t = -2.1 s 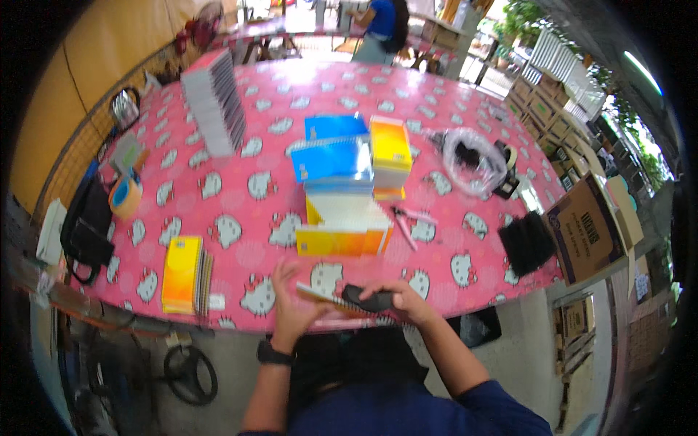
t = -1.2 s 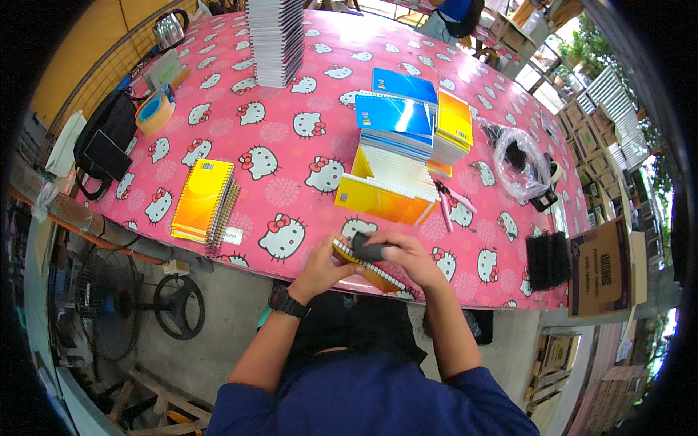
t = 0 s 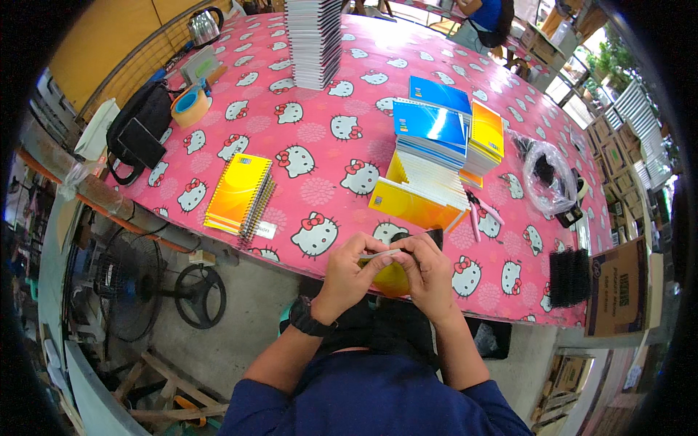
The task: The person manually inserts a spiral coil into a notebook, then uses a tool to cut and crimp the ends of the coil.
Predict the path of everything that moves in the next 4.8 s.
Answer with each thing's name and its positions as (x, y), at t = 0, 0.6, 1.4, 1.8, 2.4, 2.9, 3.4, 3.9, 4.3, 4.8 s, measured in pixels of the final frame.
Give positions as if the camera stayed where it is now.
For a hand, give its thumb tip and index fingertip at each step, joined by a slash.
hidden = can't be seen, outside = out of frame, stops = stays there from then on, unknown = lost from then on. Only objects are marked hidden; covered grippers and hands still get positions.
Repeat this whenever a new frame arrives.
yellow spiral notebook: (388, 275) (375, 277) (238, 188) (243, 178) (231, 192) (233, 184) stops
black rubber pad: (425, 237) (425, 237) (481, 262) (490, 269) stops
left hand: (389, 256)/(383, 248) (379, 255)/(372, 248) (231, 203)/(194, 182) (254, 203)/(211, 167) (188, 213)/(209, 197) (190, 206)/(209, 189) (184, 207)/(205, 189) (186, 206)/(207, 189) (194, 201)/(203, 188) (192, 204)/(208, 188)
right hand: (395, 256)/(397, 246) (385, 258)/(387, 249) (467, 279)/(475, 267) (420, 240)/(422, 227) (258, 163)/(255, 167) (254, 164)/(262, 155) (262, 161)/(272, 149) (256, 160)/(260, 159) (255, 164)/(259, 161) (266, 157)/(266, 153)

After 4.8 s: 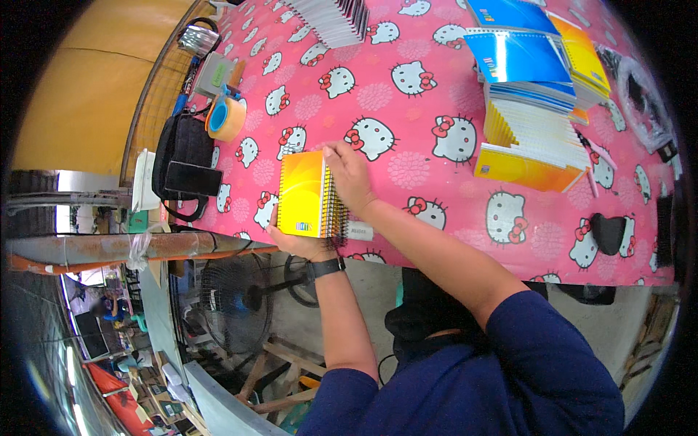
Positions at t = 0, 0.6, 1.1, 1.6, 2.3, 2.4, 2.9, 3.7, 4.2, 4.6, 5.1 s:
yellow spiral notebook: (527, 170) (514, 161) (510, 165) (507, 221) (512, 242) (508, 244) (519, 246) (516, 251) (496, 249) (495, 244) (514, 263)
black rubber pad: (607, 232) (607, 232) (607, 232) (607, 232) (607, 232) (607, 232) (607, 232) (607, 232) (611, 231) (591, 224) (557, 268)
black spiral coil: hidden hidden hidden hidden (650, 201) (650, 207) (569, 248) (564, 269) (560, 286) (571, 306) (561, 301)
left hand: (267, 226)/(279, 200) (249, 229)/(244, 218) (493, 183)/(456, 140) (500, 232)/(489, 209) (520, 249)/(527, 238) (518, 250)/(525, 241) (527, 258)/(535, 247) (531, 262)/(533, 253) (546, 281)/(551, 268) (549, 282)/(546, 267) (525, 275)/(521, 263)
right hand: (328, 149)/(327, 143) (548, 164)/(547, 147) (552, 166)/(555, 156) (533, 219)/(530, 216) (647, 208)/(652, 211) (652, 205)/(654, 207) (581, 254)/(572, 241) (557, 272)/(556, 253) (593, 244)/(603, 227) (581, 236)/(604, 210) (574, 283)/(551, 256)

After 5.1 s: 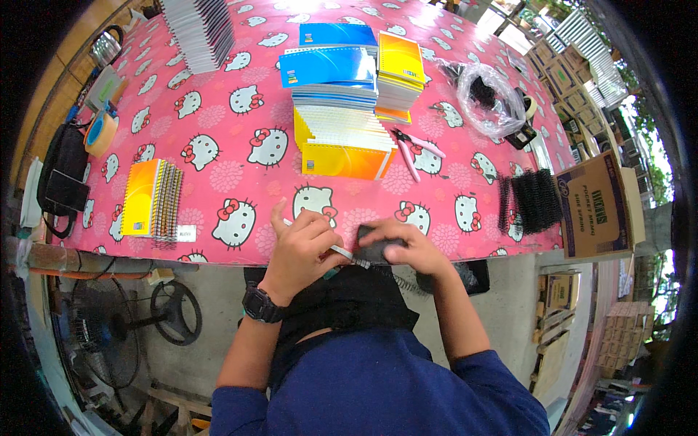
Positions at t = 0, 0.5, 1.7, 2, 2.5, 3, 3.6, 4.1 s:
yellow spiral notebook: (334, 250) (334, 246) (335, 242) (340, 234) (341, 243) (319, 265) (130, 222) (157, 172)
black rubber pad: (376, 244) (370, 228) (337, 224) (436, 197) (437, 208) stops
black spiral coil: (390, 275) (382, 262) (338, 239) (340, 224) (351, 233) (332, 241) (137, 211) (169, 176)
left hand: (345, 257)/(335, 244) (340, 252)/(332, 208) (333, 246)/(311, 228) (326, 235)/(314, 222) (335, 240)/(327, 230) (323, 247)/(315, 239) (112, 178)/(115, 173) (170, 179)/(135, 153)
right hand: (395, 252)/(371, 237) (379, 250)/(366, 231) (340, 228)/(329, 216) (426, 211)/(433, 189) (341, 243)/(344, 216) (332, 247)/(333, 234) (341, 213)/(338, 193) (379, 201)/(379, 190)

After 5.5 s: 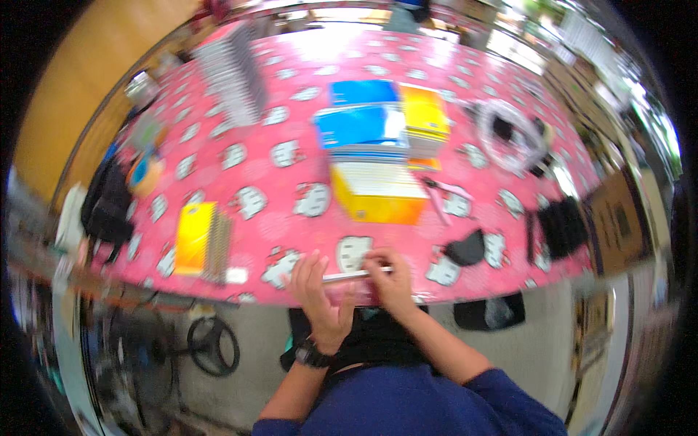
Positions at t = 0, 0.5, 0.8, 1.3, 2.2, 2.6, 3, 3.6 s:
yellow unbound notebook: (347, 279) (353, 276) (352, 275) (353, 273) (352, 279) (353, 281) (352, 282) (331, 282)
black spiral coil: hidden hidden (523, 217) (526, 220) (468, 235) (402, 273) (393, 280) (404, 300)
left hand: (348, 279)/(332, 259) (349, 282)/(362, 273) (351, 282)/(361, 272) (358, 276)/(361, 263) (358, 281)/(360, 271) (359, 284)/(363, 275) (361, 285)/(364, 275) (389, 300)/(381, 286)
right hand: (365, 264)/(367, 256) (521, 221)/(528, 216) (520, 220)/(529, 216) (524, 220)/(529, 216) (470, 245)/(463, 221) (404, 281)/(398, 269) (403, 287)/(393, 274) (458, 254)/(471, 227)

